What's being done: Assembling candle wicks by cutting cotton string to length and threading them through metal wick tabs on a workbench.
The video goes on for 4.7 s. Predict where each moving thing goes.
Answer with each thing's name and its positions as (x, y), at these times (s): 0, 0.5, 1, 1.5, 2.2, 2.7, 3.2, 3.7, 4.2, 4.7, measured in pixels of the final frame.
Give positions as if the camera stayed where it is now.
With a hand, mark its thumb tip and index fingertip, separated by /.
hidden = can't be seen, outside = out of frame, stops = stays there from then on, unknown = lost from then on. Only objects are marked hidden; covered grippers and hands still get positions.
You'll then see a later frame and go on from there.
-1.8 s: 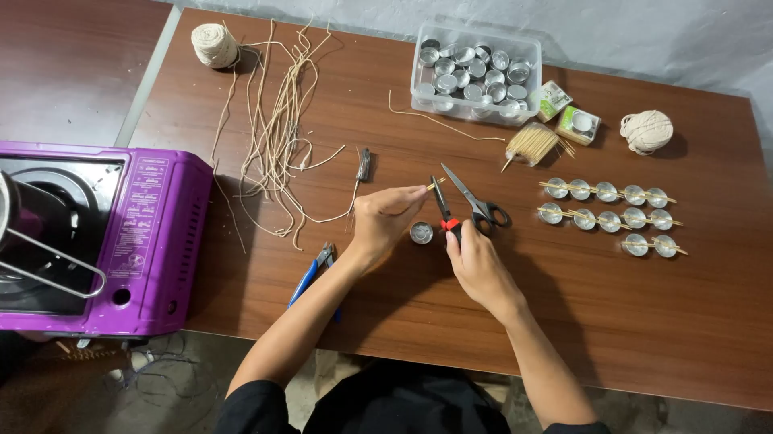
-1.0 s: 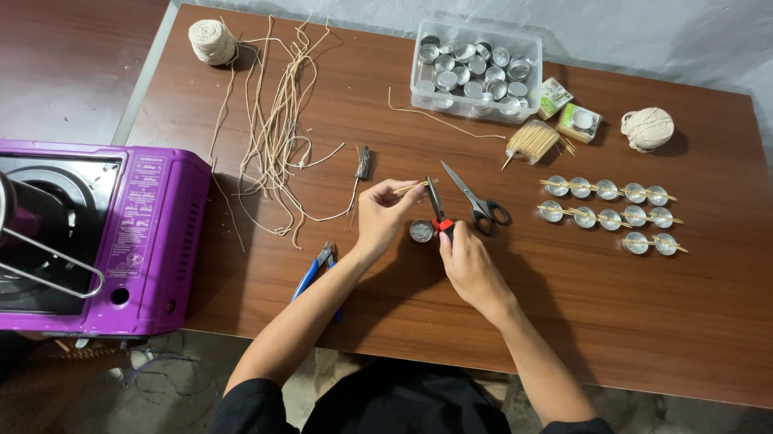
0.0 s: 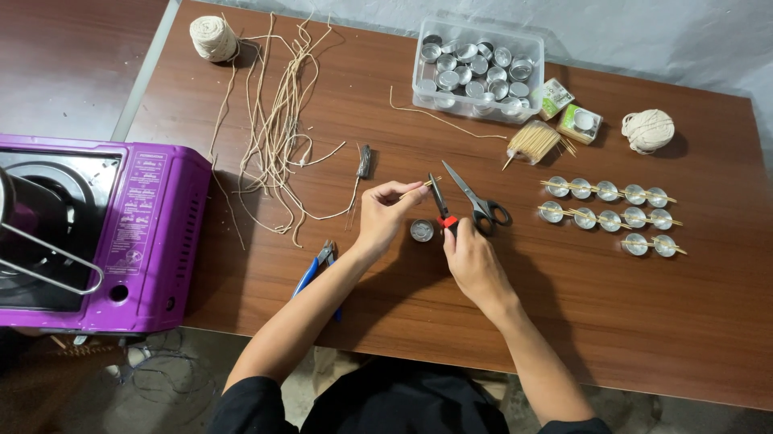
bound pair of toothpicks: (418, 187) (426, 187) (426, 185) (423, 186) (421, 189) (400, 175) (407, 180) (415, 187) stops
left hand: (431, 190)/(425, 182) (434, 192)/(428, 184) (434, 191)/(427, 183) (434, 193)/(428, 183) (433, 191)/(427, 183) (408, 175)/(406, 168) (416, 176)/(416, 180) (427, 183)/(425, 186) stops

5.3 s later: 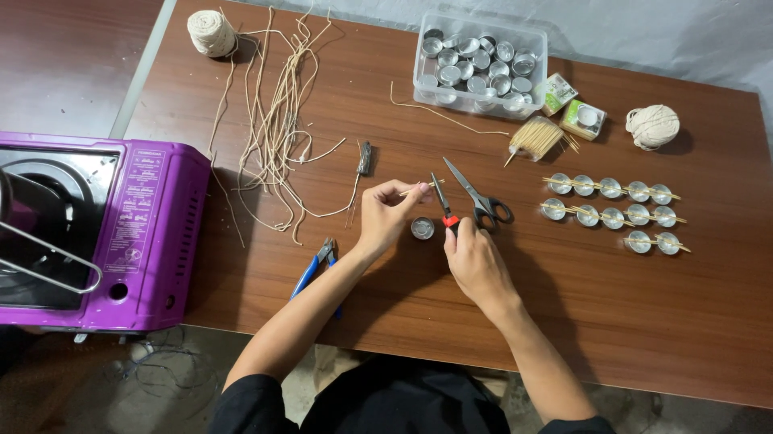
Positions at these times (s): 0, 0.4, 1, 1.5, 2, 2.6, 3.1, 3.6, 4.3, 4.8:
red and black needle-nose pliers: (449, 219) (449, 221) (450, 222) (450, 218) (449, 220) (463, 213) (481, 203) (449, 204) (289, 237) (263, 249)
blue-handled wire cutters: (322, 258) (322, 258) (322, 258) (322, 258) (322, 258) (322, 258) (322, 258) (322, 258) (322, 258) (352, 276)
bound pair of toothpicks: (423, 187) (421, 189) (422, 189) (417, 183) (419, 184) (403, 174) (397, 203) stops
left hand: (432, 187)/(430, 188) (433, 188)/(432, 191) (433, 190)/(431, 193) (426, 182)/(426, 187) (429, 182)/(427, 185) (409, 173)/(409, 177) (399, 201)/(391, 197) (422, 216)/(411, 184) (307, 280)/(285, 249) (280, 285)/(243, 249)
right hand: (446, 233)/(459, 239) (444, 234)/(461, 236) (444, 234)/(459, 233) (446, 231)/(459, 236) (447, 234)/(459, 240) (463, 223)/(468, 231) (479, 212)/(473, 219) (463, 218)/(450, 224) (349, 285)/(340, 256) (338, 318)/(341, 284)

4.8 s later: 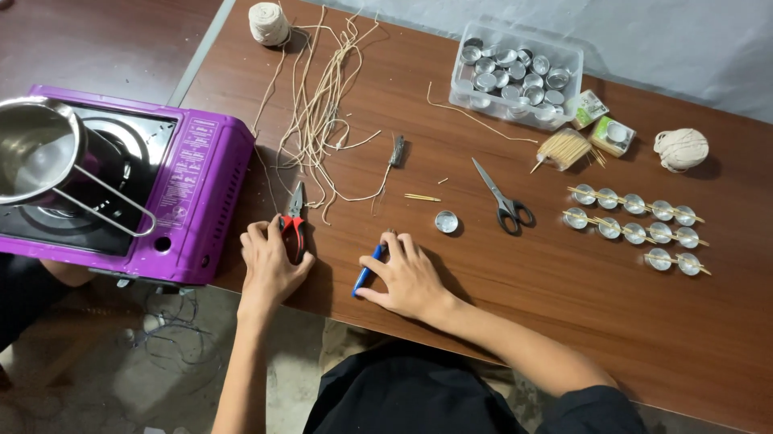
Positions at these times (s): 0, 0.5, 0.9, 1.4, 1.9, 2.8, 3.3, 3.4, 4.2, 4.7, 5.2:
blue-handled wire cutters: (377, 254) (414, 257) (462, 250) (519, 204) (527, 209) stops
bound pair of toothpicks: (423, 198) (423, 198) (422, 193) (516, 148) (523, 163) (527, 162) stops
left hand: (307, 257)/(277, 218) (377, 216)/(379, 199) (417, 197)/(411, 179) (514, 155)/(516, 150) (518, 166)/(529, 166) stops
right hand: (359, 293)/(364, 262) (420, 294)/(419, 248) (457, 290)/(467, 255) (527, 246)/(499, 206) (533, 252)/(500, 212) (520, 241)/(513, 210) (524, 239)/(511, 212) (523, 237)/(510, 212) (520, 236)/(509, 217) (528, 237)/(510, 215) (527, 237)/(508, 213)

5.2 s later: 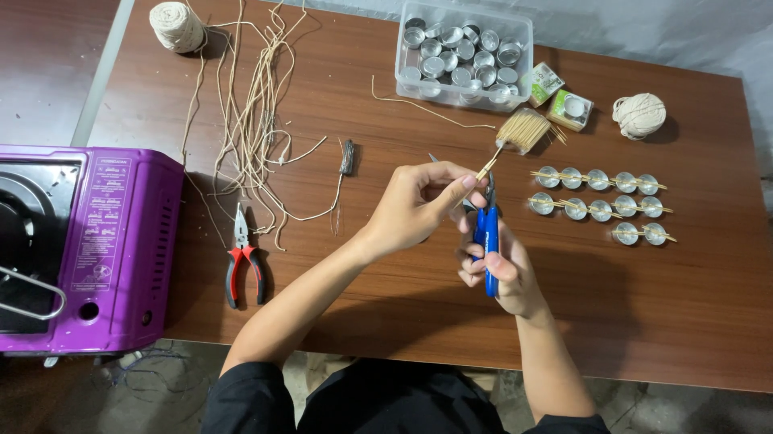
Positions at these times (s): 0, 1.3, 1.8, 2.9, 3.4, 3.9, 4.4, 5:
blue-handled wire cutters: (487, 216) (461, 224) (403, 231) (295, 226) stops
bound pair of toothpicks: (477, 178) (372, 220) (367, 227) (390, 203) (449, 204) (448, 203) (439, 204) (437, 200)
short piece of cotton wick: hidden (399, 183) (399, 183) (399, 183) (416, 189) (435, 195) (435, 204) hidden
left hand: (473, 182)/(487, 182) (369, 222)/(365, 219) (395, 260)/(395, 252) (297, 227)/(289, 218) (401, 189)/(392, 178) (435, 197)/(431, 194) (435, 204)/(428, 190) (439, 208)/(423, 188)
right hand: (488, 253)/(467, 224) (461, 249)/(458, 235) (413, 258)/(408, 248) (398, 207)/(394, 198) (447, 213)/(449, 202) (447, 212)/(450, 202) (440, 213)/(440, 204) (442, 208)/(437, 200)

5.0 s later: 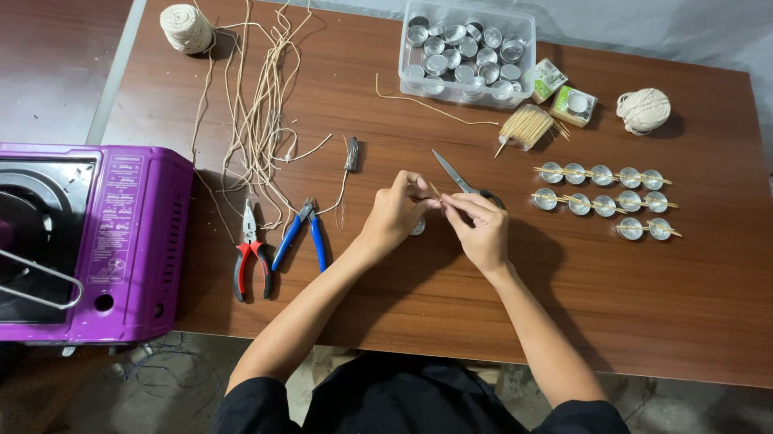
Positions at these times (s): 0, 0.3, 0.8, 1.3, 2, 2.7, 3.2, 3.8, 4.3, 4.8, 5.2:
bound pair of toothpicks: (440, 197) (443, 199) (443, 202) (442, 208) (443, 213) (446, 212) (445, 217) (443, 218) stops
left hand: (441, 205)/(426, 185) (447, 200)/(444, 191) (446, 202)/(443, 194) (444, 211)/(439, 194) (443, 211)/(438, 204) (446, 212)/(441, 203) (446, 211)/(440, 208) stops
right hand: (444, 205)/(439, 197) (449, 206)/(445, 196) (446, 205)/(445, 198) (449, 208)/(440, 205) (448, 209)/(441, 209) (449, 209)/(445, 209) (446, 217)/(443, 215) (445, 215)/(444, 214) (447, 213)/(446, 211) (442, 213)/(440, 213) (438, 217)/(437, 217)

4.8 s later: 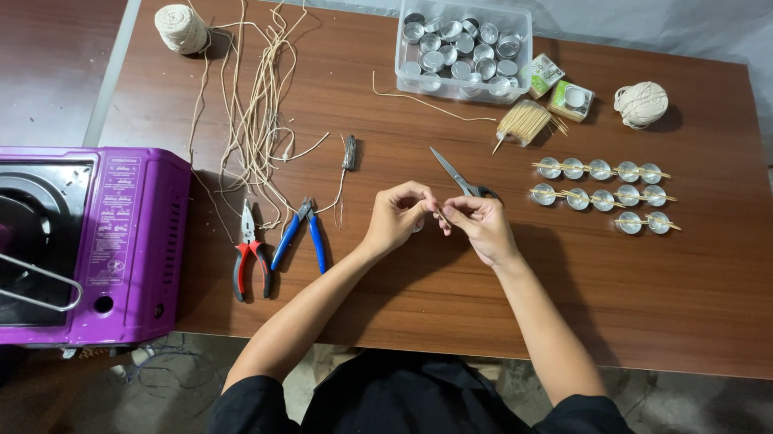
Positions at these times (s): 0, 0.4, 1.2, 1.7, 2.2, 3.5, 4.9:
bound pair of toothpicks: (440, 212) (437, 214) (436, 215) (434, 209) (442, 203) (430, 208) (412, 218)
left hand: (442, 200)/(437, 201) (440, 201)/(434, 206) (440, 205)/(434, 207) (438, 199)/(431, 202) (440, 204)/(438, 195) (427, 206)/(427, 199) (398, 219)/(395, 214)
right hand: (441, 208)/(439, 208) (437, 212)/(436, 212) (437, 213)/(435, 212) (436, 211)/(433, 211) (444, 200)/(441, 200) (434, 204)/(429, 205) (419, 220)/(417, 218)

